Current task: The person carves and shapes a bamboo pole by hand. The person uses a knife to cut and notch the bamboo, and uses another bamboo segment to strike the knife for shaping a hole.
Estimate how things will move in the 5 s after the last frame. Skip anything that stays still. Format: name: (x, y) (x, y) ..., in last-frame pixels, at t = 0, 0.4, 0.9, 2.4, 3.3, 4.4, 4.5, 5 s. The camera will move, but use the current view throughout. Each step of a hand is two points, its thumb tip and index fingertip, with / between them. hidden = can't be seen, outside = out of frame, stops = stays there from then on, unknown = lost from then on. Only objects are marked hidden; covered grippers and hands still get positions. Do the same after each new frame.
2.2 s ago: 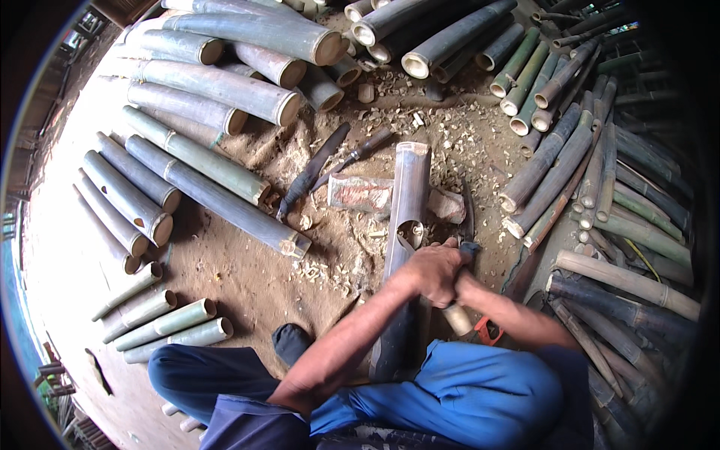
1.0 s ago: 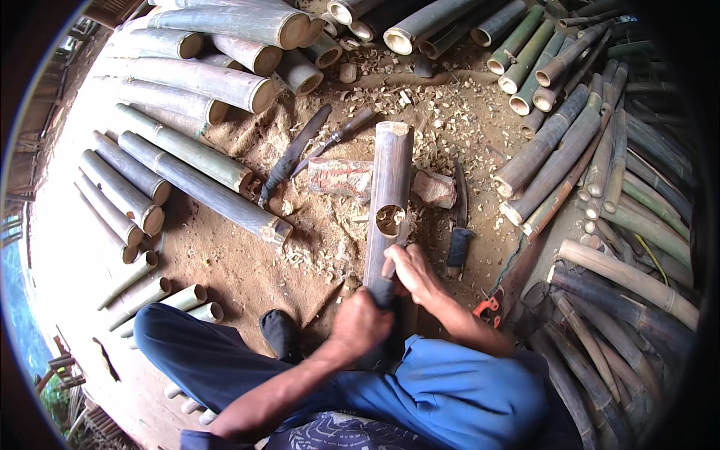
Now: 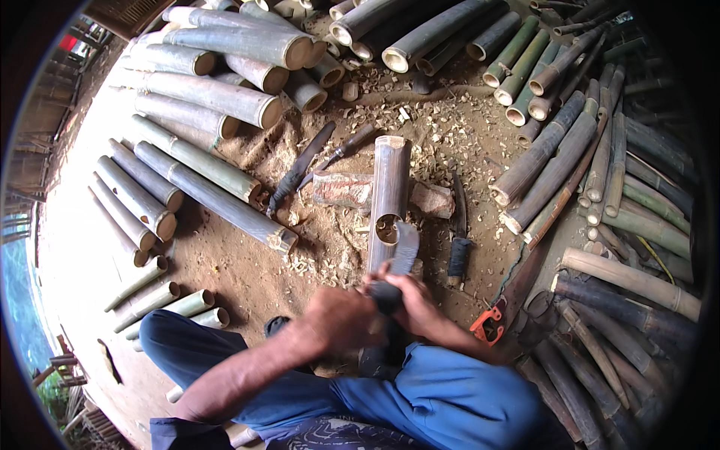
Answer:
broad carving knife with black-wrapped wooden handle: (389, 288) (440, 226) (437, 249) (435, 205) (407, 284) (484, 260) (486, 254) (481, 277)
left hand: (368, 315)/(363, 309) (452, 236)/(455, 177) (446, 270)/(463, 220) (432, 218)/(431, 171) (401, 292)/(441, 266) unknown
right hand: (391, 276)/(382, 270) (449, 226)/(444, 214) (436, 255)/(436, 235) (416, 210)/(414, 200) (385, 255)/(386, 258) (478, 256)/(490, 243) (479, 259)/(491, 246) (409, 268)/(415, 250)

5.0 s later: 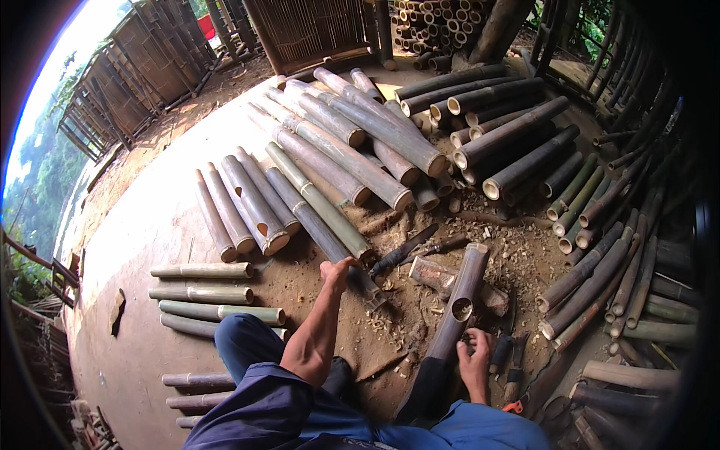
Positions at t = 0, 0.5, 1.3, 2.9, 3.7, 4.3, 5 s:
broad carving knife with black-wrapped wooden handle: (515, 370) (515, 370) (515, 370) (515, 370) (515, 370) (514, 364) (435, 347)
long blue-grey bamboo pole with trimmed end: (325, 240) (374, 253) (545, 233) (435, 246) (557, 355) (347, 234) (352, 241)
left hand: (362, 260)/(347, 265) (368, 248)/(378, 242) (553, 277)/(559, 221) (454, 271)/(455, 229) (517, 347)/(528, 311) (374, 238)/(354, 241) (407, 370)/(410, 349)
right hand: (467, 345)/(476, 333) (434, 361)/(435, 336) (465, 325)/(468, 304) unknown

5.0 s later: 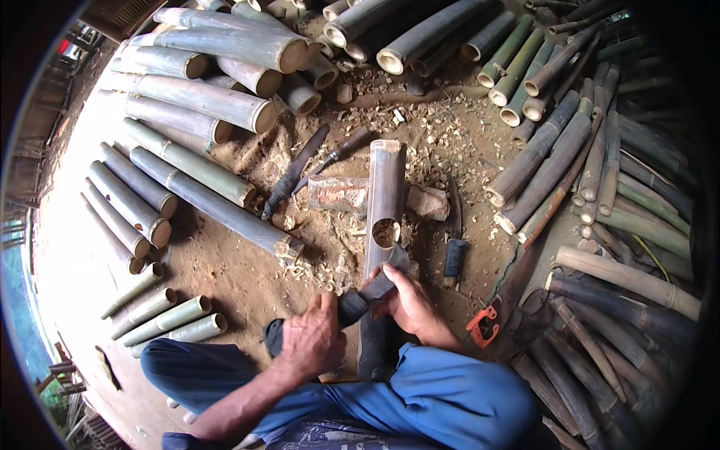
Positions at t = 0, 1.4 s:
broad carving knife with black-wrapped wooden handle: (359, 299) (352, 283)
left hand: (339, 331)/(333, 306) (352, 316)/(334, 304)
right hand: (387, 273)/(375, 274) (356, 252)/(357, 262)

